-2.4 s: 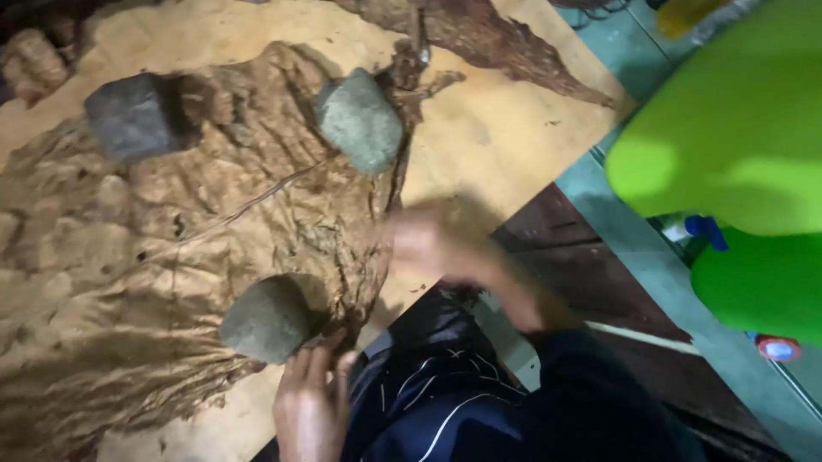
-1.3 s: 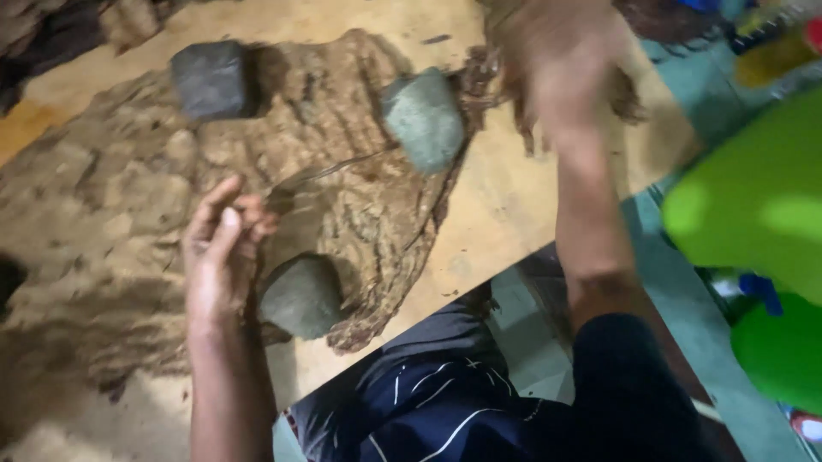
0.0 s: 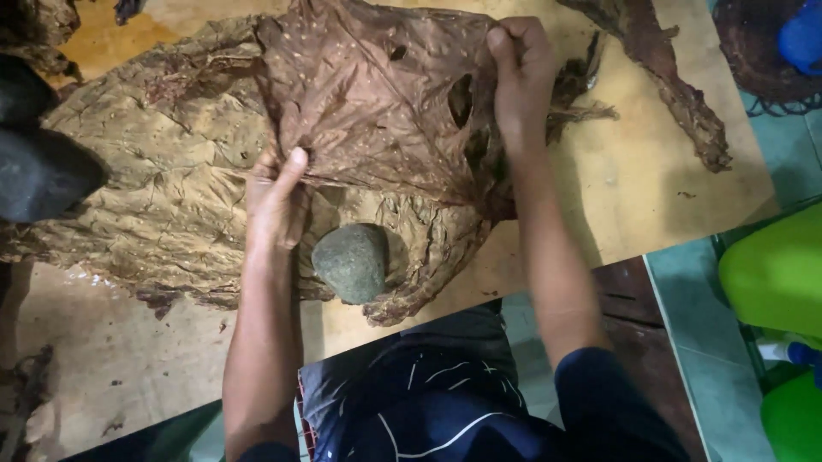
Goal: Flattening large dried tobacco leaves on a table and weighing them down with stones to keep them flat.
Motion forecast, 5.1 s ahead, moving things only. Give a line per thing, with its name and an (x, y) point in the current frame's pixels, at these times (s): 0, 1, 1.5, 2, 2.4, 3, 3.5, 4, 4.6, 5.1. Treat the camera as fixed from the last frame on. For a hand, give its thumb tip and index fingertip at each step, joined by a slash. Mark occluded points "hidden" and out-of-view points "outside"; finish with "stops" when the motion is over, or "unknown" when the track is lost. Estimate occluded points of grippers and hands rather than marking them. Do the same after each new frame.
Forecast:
large tan tobacco leaf: hidden (416, 17) (300, 124) (295, 169) (302, 178) (352, 144) (346, 148) (319, 137) stops
left hand: (301, 155)/(293, 146) (212, 126)/(207, 119) (219, 136)/(150, 119) (248, 222)/(187, 190) (368, 142)/(364, 106) (359, 46)/(349, 41) (453, 84)/(466, 71) (470, 51)/(454, 53) (469, 38)/(455, 43) (466, 160)/(468, 88)
right hand: (498, 33)/(495, 45) (391, 116)/(383, 72) (360, 217)/(326, 203) (405, 205)/(380, 198) (387, 216)/(371, 192) (434, 231)/(416, 212) (448, 202)/(445, 189) (479, 179)/(471, 167) (475, 191)/(480, 189) (490, 147)/(498, 135)

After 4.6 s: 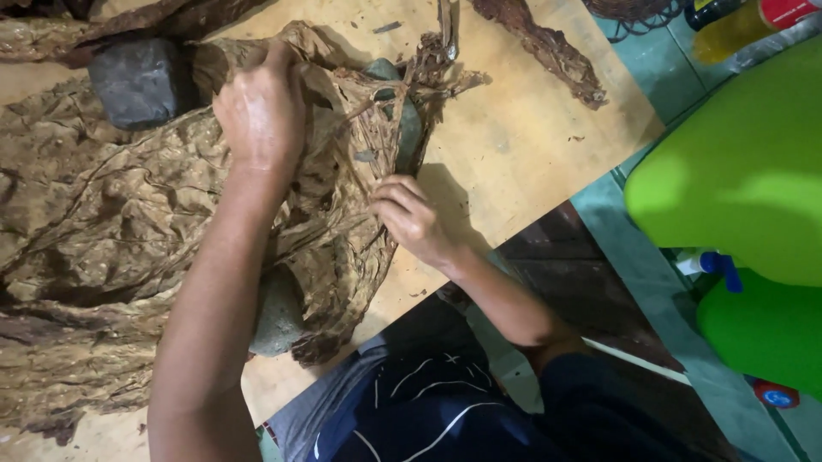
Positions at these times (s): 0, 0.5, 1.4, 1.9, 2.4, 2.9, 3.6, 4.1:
pale green stone: (394, 113) (394, 113) (373, 106) (384, 97) (452, 69) (357, 114) stops
large tan tobacco leaf: (173, 205) (169, 208) (165, 213) (151, 220) (171, 210) (171, 210) (170, 224) (182, 252)
left hand: (300, 56)/(288, 66) (345, 183)/(319, 109) (342, 171)/(282, 79) (348, 185)/(289, 86) (381, 184)/(340, 82) (371, 182)/(337, 96) (225, 282)/(214, 261) (202, 333)/(207, 329)
right hand: (368, 209)/(371, 207) (365, 162)/(367, 149) (372, 158)/(383, 82) (368, 133)/(387, 53) (447, 110)/(471, 46) (352, 150)/(368, 83) (308, 249)/(290, 220) (325, 267)/(319, 262)

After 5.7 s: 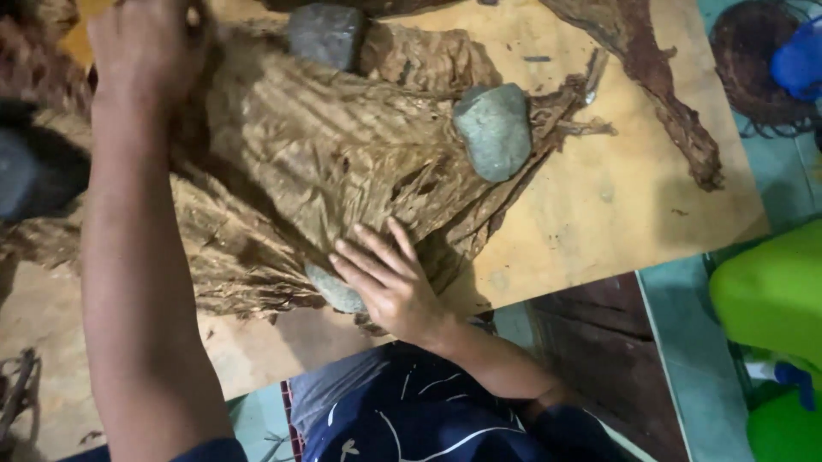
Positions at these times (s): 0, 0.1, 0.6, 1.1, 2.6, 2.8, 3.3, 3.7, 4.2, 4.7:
round gray stone: (334, 289) (334, 289) (334, 289) (334, 289) (463, 278) (483, 226) (370, 245) stops
large tan tobacco leaf: (302, 160) (305, 167) (318, 172) (305, 177) (312, 189) (306, 190) (299, 189) (275, 196) (270, 162) (297, 145)
left hand: (209, 31)/(191, 35) (202, 44)/(187, 47) (252, 126)/(254, 106) (274, 252)/(279, 250) (364, 279)/(368, 281) (368, 293)/(376, 287) (365, 308)/(374, 301) (376, 304)/(351, 312) (324, 156)/(314, 139) (306, 57)/(294, 47)
right hand: (359, 272)/(334, 260) (366, 279)/(340, 266) (370, 278)/(341, 265) (407, 236)/(394, 233) (453, 339)/(500, 249) (461, 278)/(517, 206) (358, 290)/(370, 227) (390, 278)/(363, 228) (357, 90)/(358, 81) (355, 50)/(346, 25)

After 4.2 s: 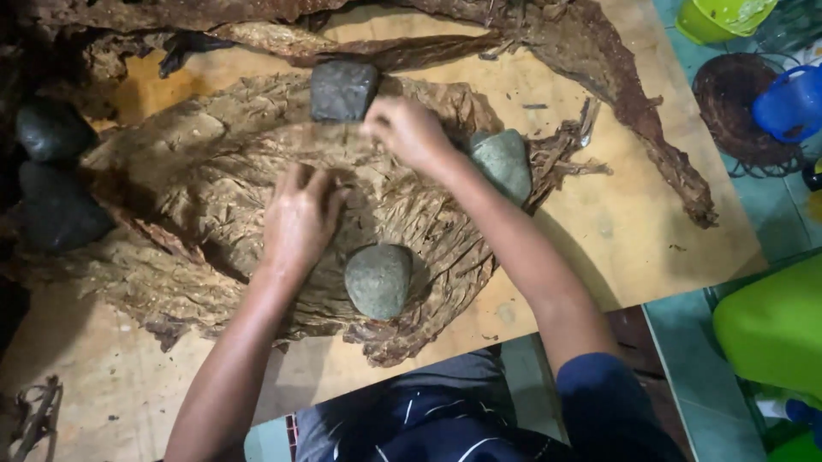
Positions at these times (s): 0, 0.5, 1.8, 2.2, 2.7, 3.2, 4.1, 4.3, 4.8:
dark block-shaped stone: (343, 90) (343, 90) hidden hidden hidden hidden (348, 77) (343, 82) (393, 52)
large tan tobacco leaf: (289, 199) (314, 184) (300, 182) (288, 188) stops
left hand: (338, 193)/(329, 178) (326, 109)/(314, 100) (385, 141)/(316, 92) (384, 145)/(307, 102) (383, 146)/(307, 104) (383, 141)/(306, 101) (385, 142)/(307, 101) (383, 143)/(307, 101) (382, 143)/(320, 98)
right hand: (369, 136)/(370, 128) (368, 102)/(361, 82) (348, 65)/(353, 70) (322, 76)/(329, 71) (303, 73)/(309, 77) (298, 59)/(304, 56) (382, 122)/(341, 60) (390, 115)/(333, 56) (394, 85)/(401, 23)

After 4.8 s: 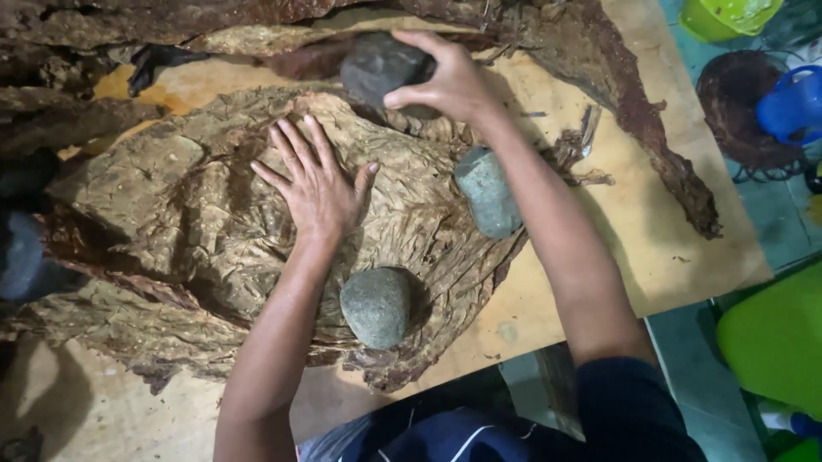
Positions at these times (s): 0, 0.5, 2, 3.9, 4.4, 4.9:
dark block-shaped stone: (384, 69) (334, 124) (399, 87) (362, 120) stops
large tan tobacco leaf: (276, 218) (276, 218) (307, 211) (310, 204) (305, 223) (295, 233)
stack of flattened tobacco leaves: (257, 231) (257, 231) (257, 231) (291, 211) (289, 227) (286, 239)
left hand: (375, 163)/(307, 117) (378, 166)/(315, 128) (348, 114)/(345, 112) (103, 312)/(111, 299) (154, 309)/(154, 310) (189, 280)/(179, 298)
right hand: (387, 106)/(392, 36) (362, 136)/(328, 92) (421, 115)/(429, 63) (555, 156)/(546, 160) (545, 155)/(546, 157) (530, 150)/(555, 138)

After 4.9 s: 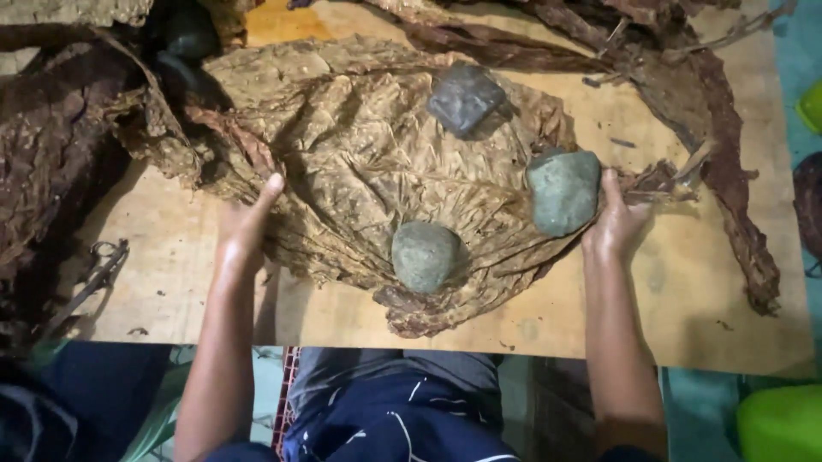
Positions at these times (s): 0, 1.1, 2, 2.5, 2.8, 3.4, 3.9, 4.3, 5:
pale green stone: (564, 191) (578, 201) (602, 205) stops
round gray stone: (425, 255) (431, 256) (462, 258) (462, 258) (459, 259) (454, 263) (465, 284) (471, 281) (484, 272)
dark block-shaped stone: (465, 98) (473, 109) (491, 127) (491, 127) (491, 127) (491, 127) (491, 127) (491, 127) (503, 117)
large tan tobacco leaf: (372, 173) (376, 172) (396, 181) (396, 181) (396, 181) (388, 186) (408, 175) stops
stack of flattened tobacco leaves: (360, 180) (362, 177) (377, 180) stops
left hand: (276, 178)/(256, 196) (322, 210)/(303, 205) (301, 216)/(232, 218) (415, 277)/(433, 245) (408, 305)/(423, 265) (415, 286)/(416, 290) (443, 304)/(421, 297) (453, 150)/(456, 124) (510, 163)/(524, 100)
right hand: (607, 173)/(634, 171) (630, 182)/(644, 186) (550, 286)/(560, 266) (429, 351)/(448, 289) (440, 312)/(455, 281) (446, 288)/(439, 259) (441, 340)/(444, 284) (440, 328)/(452, 283) (450, 307)/(460, 278)

